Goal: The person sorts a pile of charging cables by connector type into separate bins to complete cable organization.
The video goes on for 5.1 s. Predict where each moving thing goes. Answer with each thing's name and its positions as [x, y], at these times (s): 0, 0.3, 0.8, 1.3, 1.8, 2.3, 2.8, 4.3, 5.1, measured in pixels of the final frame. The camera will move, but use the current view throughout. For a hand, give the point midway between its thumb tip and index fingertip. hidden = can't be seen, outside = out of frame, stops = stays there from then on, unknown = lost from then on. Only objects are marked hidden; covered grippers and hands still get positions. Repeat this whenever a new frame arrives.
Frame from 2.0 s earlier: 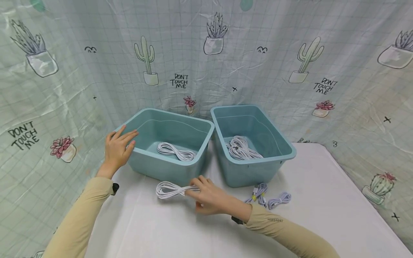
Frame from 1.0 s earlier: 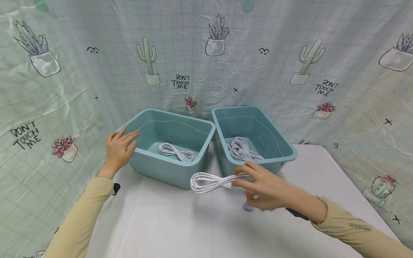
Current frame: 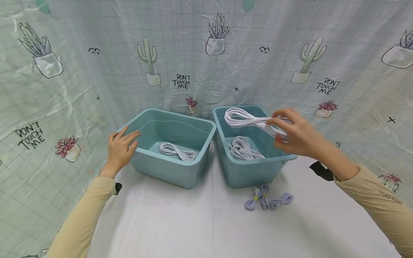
coiled white cable: [256, 121] [258, 110] [252, 107] [250, 106] [247, 145] stops
right hand: [271, 130] [270, 119] [263, 115] [258, 113] [254, 117] [261, 123] [272, 138] [266, 194] [252, 202]

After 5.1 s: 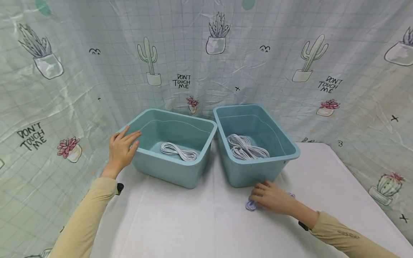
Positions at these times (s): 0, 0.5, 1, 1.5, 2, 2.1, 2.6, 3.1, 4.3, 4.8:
lavender cable with yellow tie: [252, 204] [252, 206] [249, 197] [245, 193] [245, 191] [244, 190] [226, 166] [185, 135] hidden hidden
right hand: [253, 202] [255, 202] [252, 195] [249, 194] [249, 190] [248, 188] [233, 161] [193, 132] [223, 161] [255, 191]

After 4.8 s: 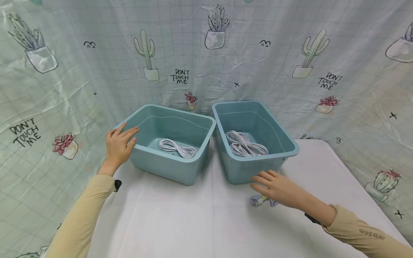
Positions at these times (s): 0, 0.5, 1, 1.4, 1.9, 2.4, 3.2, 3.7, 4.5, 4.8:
lavender cable with yellow tie: [262, 199] [258, 199] [254, 198] [250, 184] [224, 152] [181, 128] [184, 153] stops
right hand: [255, 189] [254, 203] [253, 198] [247, 186] [220, 156] [177, 127] [192, 133] [247, 171] [277, 197] [276, 200]

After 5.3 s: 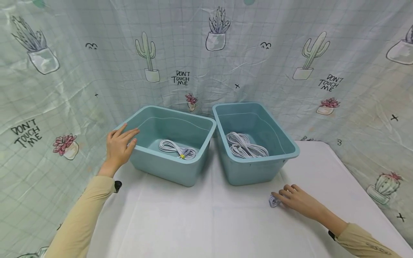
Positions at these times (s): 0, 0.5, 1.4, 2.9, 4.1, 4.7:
small lavender cable bundle: [276, 201] [272, 200] [260, 175] [185, 117] [182, 143] [182, 143]
right hand: [276, 198] [276, 197] [265, 176] [187, 115] [186, 113] [217, 119]

